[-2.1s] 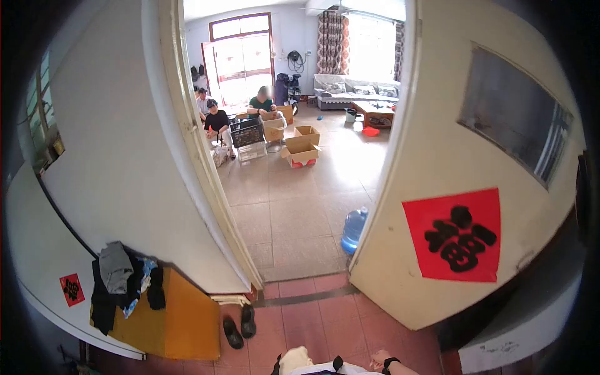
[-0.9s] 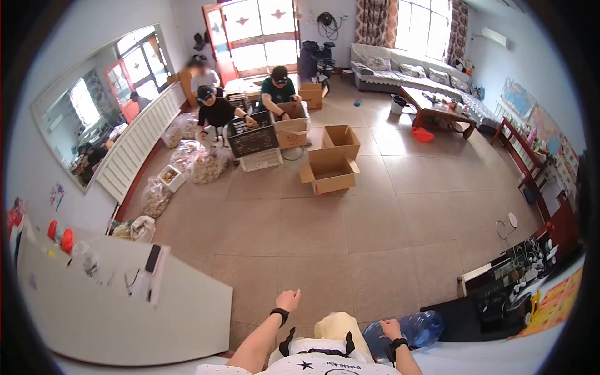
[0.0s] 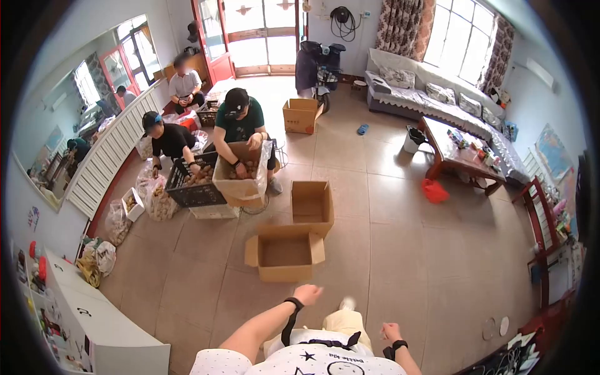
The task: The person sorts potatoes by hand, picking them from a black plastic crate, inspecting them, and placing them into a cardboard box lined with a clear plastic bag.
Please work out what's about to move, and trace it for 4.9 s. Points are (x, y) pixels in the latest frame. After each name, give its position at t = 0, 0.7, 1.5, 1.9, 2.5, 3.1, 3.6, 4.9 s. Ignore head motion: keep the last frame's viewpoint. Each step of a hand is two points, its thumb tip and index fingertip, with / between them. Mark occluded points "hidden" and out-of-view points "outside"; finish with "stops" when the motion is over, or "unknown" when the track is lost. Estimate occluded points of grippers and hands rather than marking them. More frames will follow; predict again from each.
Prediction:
left hand: (322, 290)/(314, 295) (320, 217)/(319, 226) (303, 131)/(305, 136) (285, 91)/(286, 95) (253, 100)/(253, 103) (246, 75)/(246, 77) (248, 75)/(250, 76) (262, 70)/(264, 69)
right hand: (383, 325)/(380, 332) (395, 178)/(400, 183) (338, 95)/(341, 98) (325, 89)/(327, 90) (281, 72)/(283, 73) (285, 68)/(286, 67) (266, 60)/(269, 60) (241, 61)/(244, 60)

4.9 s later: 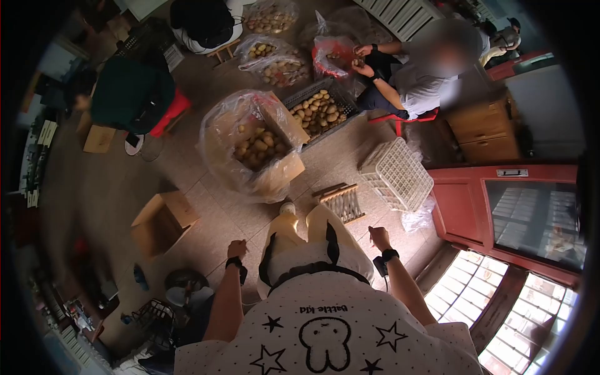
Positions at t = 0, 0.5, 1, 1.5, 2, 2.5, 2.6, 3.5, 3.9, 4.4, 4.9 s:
left hand: (245, 239)/(246, 249) (249, 217)/(251, 230) (306, 276)/(305, 276) (364, 250)/(361, 260) (306, 184)/(308, 193) (304, 150)/(306, 156) (306, 145)/(308, 151) (301, 142)/(304, 146) (300, 142)/(302, 147) (301, 141)/(304, 146) (308, 125)/(310, 128)
right hand: (369, 226)/(369, 239) (375, 222)/(376, 236) (396, 222)/(390, 221) (429, 220)/(429, 225) (356, 112)/(361, 119) (323, 110)/(325, 112) (321, 111)/(323, 112) (316, 117)/(316, 116) (316, 121)/(320, 118) (311, 117)/(313, 114) (323, 110)/(318, 112)

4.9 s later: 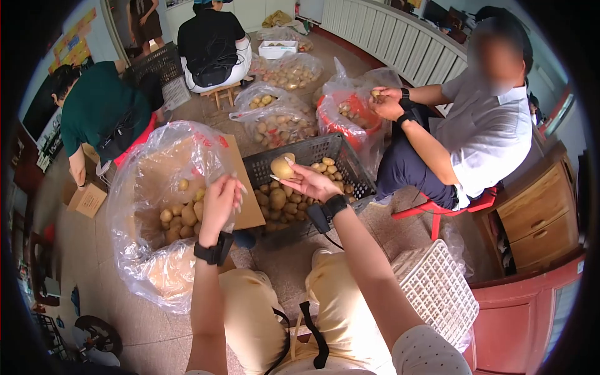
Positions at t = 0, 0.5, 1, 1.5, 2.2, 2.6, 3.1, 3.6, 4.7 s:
rounded yellow-brown potato: (283, 166) (297, 176) (288, 186) (284, 178) (275, 182) (273, 182) (267, 178) (255, 181) (223, 182)
left hand: (233, 178)/(240, 188) (262, 160)/(262, 163) (259, 165)/(255, 161) (257, 167)/(254, 164) (265, 165)/(273, 177) (266, 167)/(277, 175) (254, 166)/(275, 172) (241, 166)/(263, 169) (213, 167)/(224, 167)
right hand: (292, 163)/(285, 167) (295, 162)/(289, 167) (287, 173)/(284, 175) (285, 162)/(277, 166) (280, 166)/(275, 170) (279, 168)/(282, 165) (277, 165)/(285, 156) (273, 164)/(286, 157) (269, 191)/(270, 200)

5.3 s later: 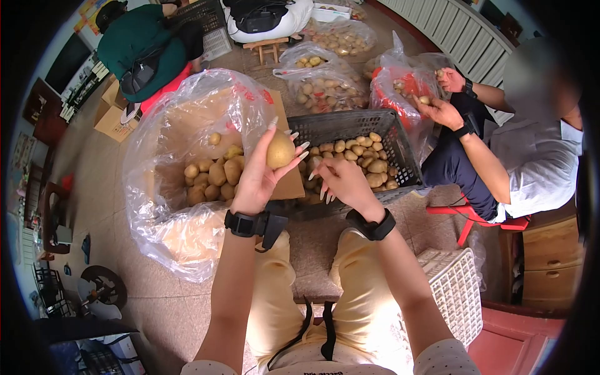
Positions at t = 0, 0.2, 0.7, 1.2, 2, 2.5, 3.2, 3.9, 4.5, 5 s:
rounded yellow-brown potato: (279, 150) (268, 145) (280, 152) (276, 147) (268, 143) (216, 163) hidden hidden hidden hidden
left hand: (270, 130)/(281, 131) (258, 128)/(271, 127) (272, 131)/(285, 132) (280, 146)/(283, 136) (284, 147)/(267, 131) (226, 166)/(211, 156) (259, 139)/(256, 129) (324, 145)/(320, 135) (317, 141)/(313, 131) (313, 145)/(309, 131)
right hand: (321, 167)/(319, 175) (320, 167)/(317, 174) (319, 167)/(316, 173) (318, 166)/(315, 174) (319, 163)/(316, 169) (319, 165)/(316, 167) (368, 154)/(367, 159) (370, 179)/(367, 170) (366, 177)/(368, 175) (362, 177)/(364, 175)

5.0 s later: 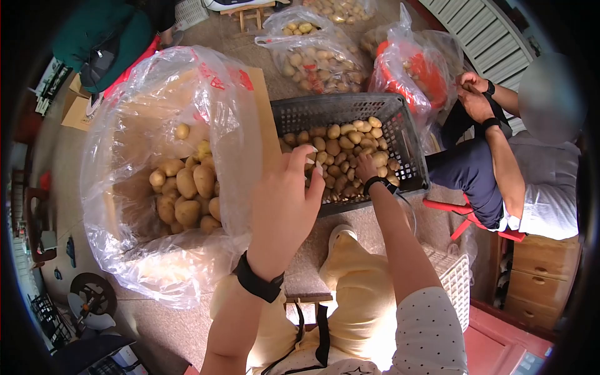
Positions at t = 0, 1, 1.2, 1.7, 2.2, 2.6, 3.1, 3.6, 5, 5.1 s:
large oblong potato: hidden (333, 156) (327, 165) (329, 185) (345, 182) (355, 185) (344, 182) (346, 179) stops
left hand: (314, 172)/(309, 149) (317, 160)/(308, 159) (323, 175)/(312, 167) (310, 174)/(302, 159) (313, 170)/(304, 157) (316, 167)/(305, 154) (327, 169)/(315, 158) (336, 163)/(327, 163) (353, 163)/(354, 152) (349, 163)/(349, 153)
right hand: (360, 171)/(362, 169) (343, 160)/(336, 152) (338, 165)/(325, 160) (332, 169)/(322, 164) (353, 167)/(343, 161) (363, 162)/(350, 160) (354, 160)/(337, 162) (360, 155)/(338, 160) (369, 157)/(328, 165) (366, 159)/(326, 169)

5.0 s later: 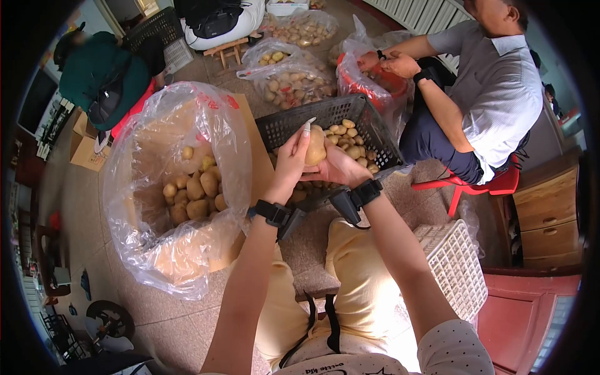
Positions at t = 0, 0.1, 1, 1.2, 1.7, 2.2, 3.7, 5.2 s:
large oblong potato: (313, 145) (312, 148) (293, 153) (295, 155) (289, 153) (297, 152) (274, 145) (303, 154)
left hand: (306, 130)/(311, 130) (304, 132)/(308, 131) (295, 131)/(300, 133) (299, 132)/(305, 135) (292, 134)/(289, 138) (287, 132)/(286, 134) (249, 125)/(271, 130) (280, 130)/(279, 142)
right hand: (324, 132)/(297, 145) (322, 134)/(296, 149) (321, 127)/(301, 149) (325, 126)/(303, 148) (310, 132)/(297, 158) (312, 133)/(298, 150) (307, 133)/(299, 139) (301, 139)/(296, 143)

